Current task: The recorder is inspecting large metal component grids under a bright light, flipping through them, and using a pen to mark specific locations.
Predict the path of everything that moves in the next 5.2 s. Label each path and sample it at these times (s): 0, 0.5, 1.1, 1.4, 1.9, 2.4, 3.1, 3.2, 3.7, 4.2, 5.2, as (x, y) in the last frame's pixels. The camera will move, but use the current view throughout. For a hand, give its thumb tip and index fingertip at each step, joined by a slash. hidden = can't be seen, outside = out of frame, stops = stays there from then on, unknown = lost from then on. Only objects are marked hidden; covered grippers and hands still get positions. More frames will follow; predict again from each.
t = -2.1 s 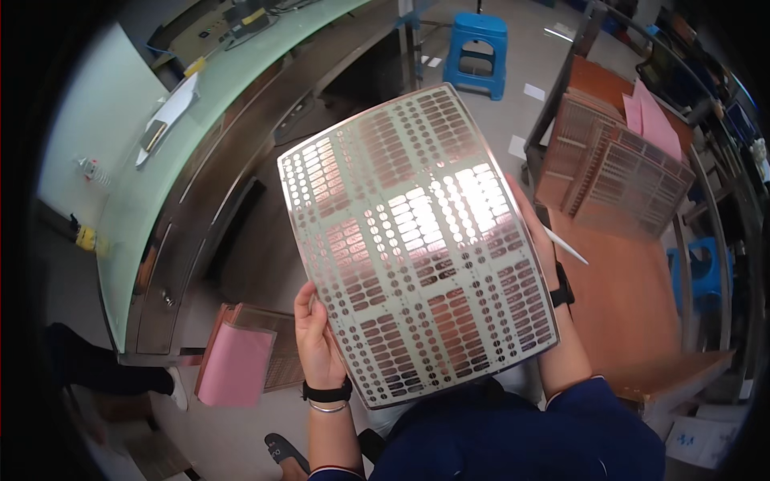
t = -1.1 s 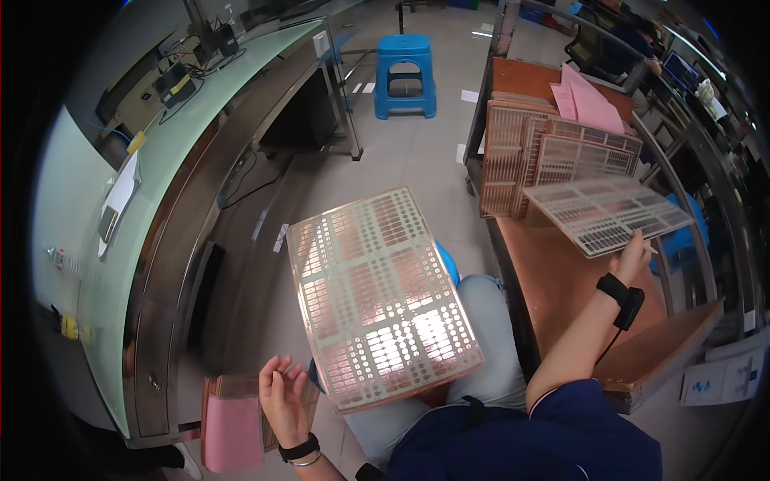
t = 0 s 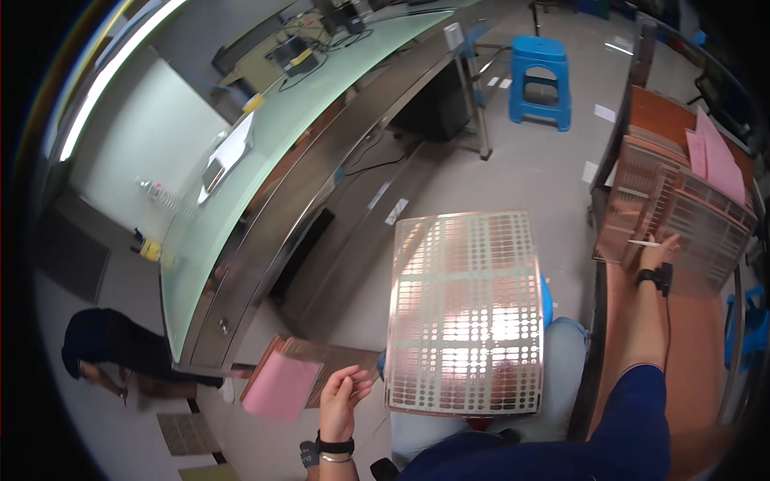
copper patterned grid panel: (466, 310) (468, 311) (461, 309) (463, 307) (479, 317) (471, 315) (456, 257) (456, 259) (470, 298) (465, 300) (501, 301)
white pen: (644, 243) (626, 276) (520, 351) (549, 346) (610, 331) (609, 339) (570, 362) (575, 363) hidden hidden hidden
left hand: (347, 378)/(355, 369) (406, 375)/(397, 364) (390, 365)/(390, 360) (381, 370)/(395, 372) (388, 373)/(393, 364) (374, 373)/(376, 364) (360, 372)/(378, 346) (372, 364)/(382, 340) (355, 368)/(369, 352) (344, 365)/(357, 355) (380, 365)/(359, 338)
right hand: (652, 236)/(677, 235) (628, 259)/(637, 243) (526, 327)/(531, 304) (538, 323)/(545, 300) (583, 305)/(576, 281) (574, 301)/(561, 279) (543, 319)/(538, 294) (539, 326)/(537, 300) (623, 279)/(608, 260) (608, 271)/(595, 259) (548, 273)/(533, 254)

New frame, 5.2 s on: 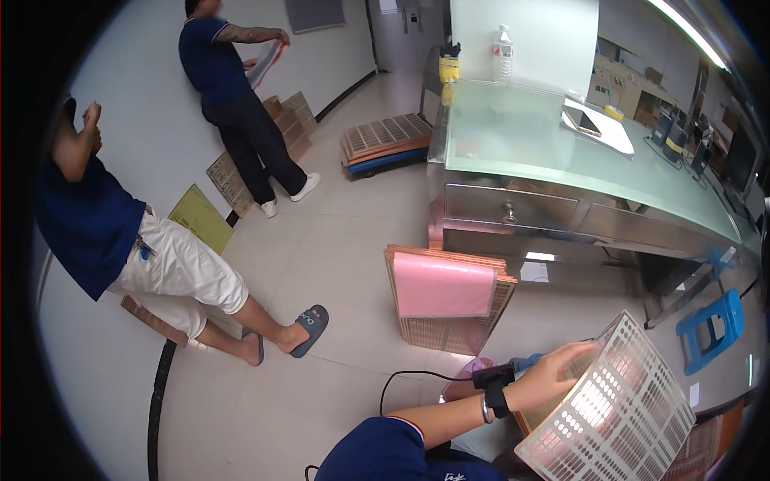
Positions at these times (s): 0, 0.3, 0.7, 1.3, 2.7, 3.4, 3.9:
copper patterned grid panel: (614, 415) (622, 409) (610, 389) (622, 392) (637, 376) (658, 381) (648, 402)
left hand: (582, 378)/(593, 350) (555, 392)/(561, 401) (521, 357)/(527, 365) (509, 339)/(515, 350) (552, 359)/(558, 360) (568, 340)/(580, 342) (601, 350)/(607, 320)
right hand: (658, 426)/(656, 410) (643, 428)/(640, 408) (665, 457)/(670, 437) (663, 453)/(667, 436) (648, 453)/(644, 440) (665, 446)/(666, 433) (685, 433)/(687, 417)

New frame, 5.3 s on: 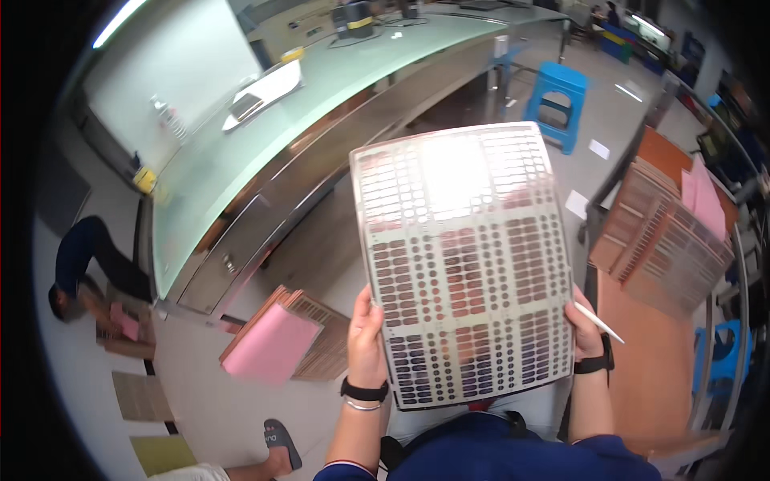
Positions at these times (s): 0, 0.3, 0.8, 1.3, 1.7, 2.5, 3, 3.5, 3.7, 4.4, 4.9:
copper patterned grid panel: (464, 262) (604, 205) (668, 325) (679, 266) stops
copper patterned grid panel: (497, 298) (497, 298) (497, 298) (497, 298) (490, 287) (489, 292) (499, 290) (508, 298) (514, 295) (491, 285) (487, 240)
white pen: (598, 322) (661, 339) (672, 309) (678, 290) (533, 304) (532, 311) (608, 296) (608, 296) (610, 295) (614, 317) (637, 306)
left hand: (380, 308)/(381, 280) (347, 302)/(349, 278) (354, 311)/(359, 297) (359, 318)/(363, 306) (395, 332)/(388, 320) (397, 326)/(403, 316) (418, 323)/(422, 304) (412, 322)/(418, 306) (410, 322)/(416, 304) (383, 306)/(397, 304) (370, 277)/(370, 254)
right hand: (567, 304)/(553, 276) (654, 293)/(654, 268) (679, 348)/(682, 344) (676, 264)/(675, 256) (538, 285)/(549, 265) (530, 291)/(536, 274) (576, 273)/(564, 264) (576, 268)/(565, 265) (578, 266)/(563, 259) (586, 281)/(572, 262) (628, 251)/(612, 225)

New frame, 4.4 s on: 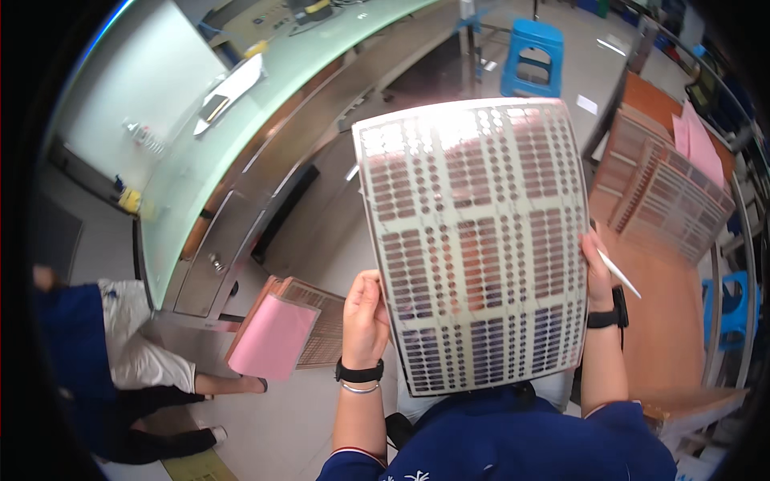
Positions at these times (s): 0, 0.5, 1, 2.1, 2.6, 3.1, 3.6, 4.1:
copper patterned grid panel: (476, 247) (473, 183) (484, 220) (465, 184) (471, 240) (468, 255) (476, 254) (512, 288)
white pen: (618, 273) (643, 261) (624, 261) (601, 275) (648, 261) (641, 260) (636, 269) hidden
left hand: (373, 281)/(387, 277) (348, 253)/(346, 228) (377, 267)/(381, 236) (390, 298)/(402, 277) (357, 300)/(373, 284) (347, 302)/(359, 285) (344, 306)/(354, 291) (341, 302)/(336, 294)
right hand: (586, 236)/(569, 217) (627, 200)/(606, 174) (611, 198)/(592, 194) (569, 241)/(558, 220) (624, 226)/(610, 211) (607, 230)/(593, 222) (603, 234)/(586, 229) (633, 210)/(624, 199)

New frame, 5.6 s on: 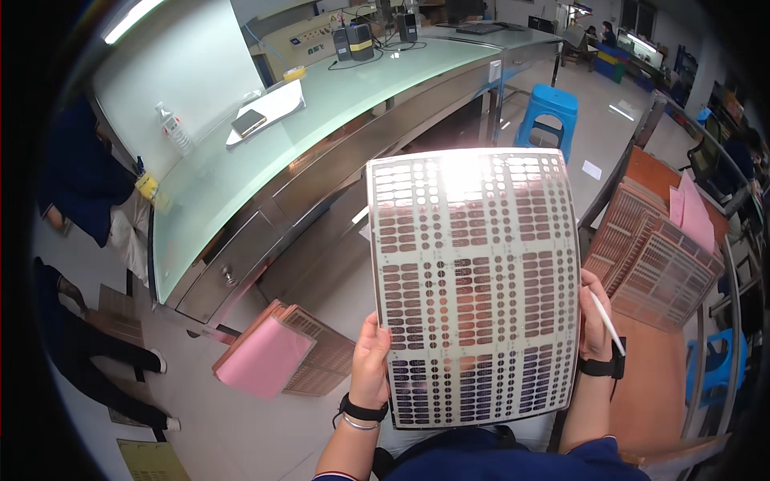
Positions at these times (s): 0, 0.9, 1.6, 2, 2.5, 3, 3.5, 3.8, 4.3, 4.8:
copper patterned grid panel: (475, 289) (480, 301) (488, 283) (423, 264) (554, 218) (686, 343) (666, 290) (672, 284) (674, 287) (657, 285)
white pen: (606, 322) (604, 320) (598, 326) (571, 348) (622, 352) (655, 376) (615, 293) (614, 290) (631, 293) (554, 334)
left hand: (381, 326)/(391, 310) (391, 302)/(383, 273) (380, 320)/(382, 294) (360, 312)/(353, 289) (377, 315)/(376, 289) (354, 324)/(356, 307) (355, 327)/(357, 314) (366, 335)/(370, 326) (352, 355)/(359, 347) (387, 343)/(392, 341)
right hand: (587, 285)/(574, 272) (584, 268)/(567, 256) (586, 268)/(555, 262) (573, 320)/(534, 304) (612, 306)/(604, 287) (671, 354)/(668, 347) (620, 282)/(640, 292) (617, 283)/(643, 286) (639, 288)/(653, 290) (554, 307)/(561, 290)

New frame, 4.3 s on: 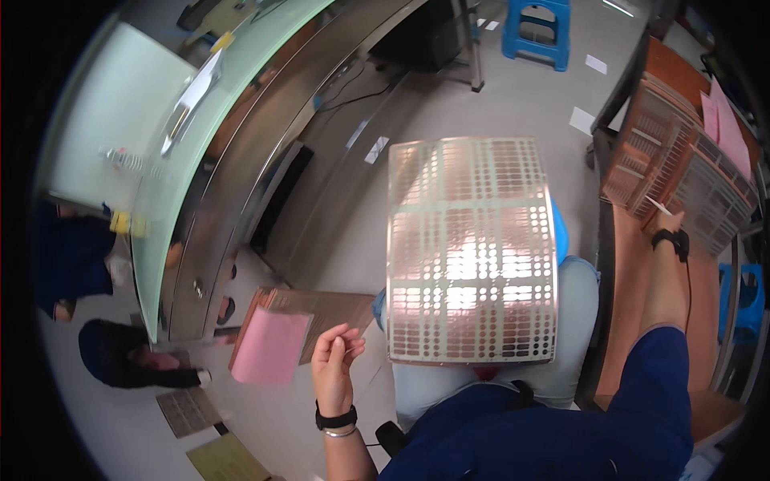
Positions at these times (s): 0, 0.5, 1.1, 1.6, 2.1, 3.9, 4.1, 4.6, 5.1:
copper patterned grid panel: (707, 207) (700, 223) stops
copper patterned grid panel: (472, 249) (473, 246) (479, 246) (480, 252) (478, 248) (470, 226) (470, 198) (482, 259) (452, 222)
white pen: (659, 206) (576, 271) (584, 282) (631, 287) (642, 285) hidden hidden (660, 282) (629, 290)
left hand: (341, 335)/(348, 323) (381, 306)/(388, 302) (380, 305)/(394, 304) (388, 314)/(397, 309) (372, 321)/(380, 322) (322, 332)/(332, 319) (310, 341)/(310, 328) (322, 338)/(307, 311) (350, 330)/(375, 292)
right hand: (668, 201)/(683, 204) (574, 238)/(581, 215) (563, 251)/(568, 225) (597, 250)/(590, 219) (600, 241)/(583, 216) (638, 212)/(621, 191) (654, 206)/(640, 180) (641, 213)/(611, 197) (595, 250)/(578, 233)

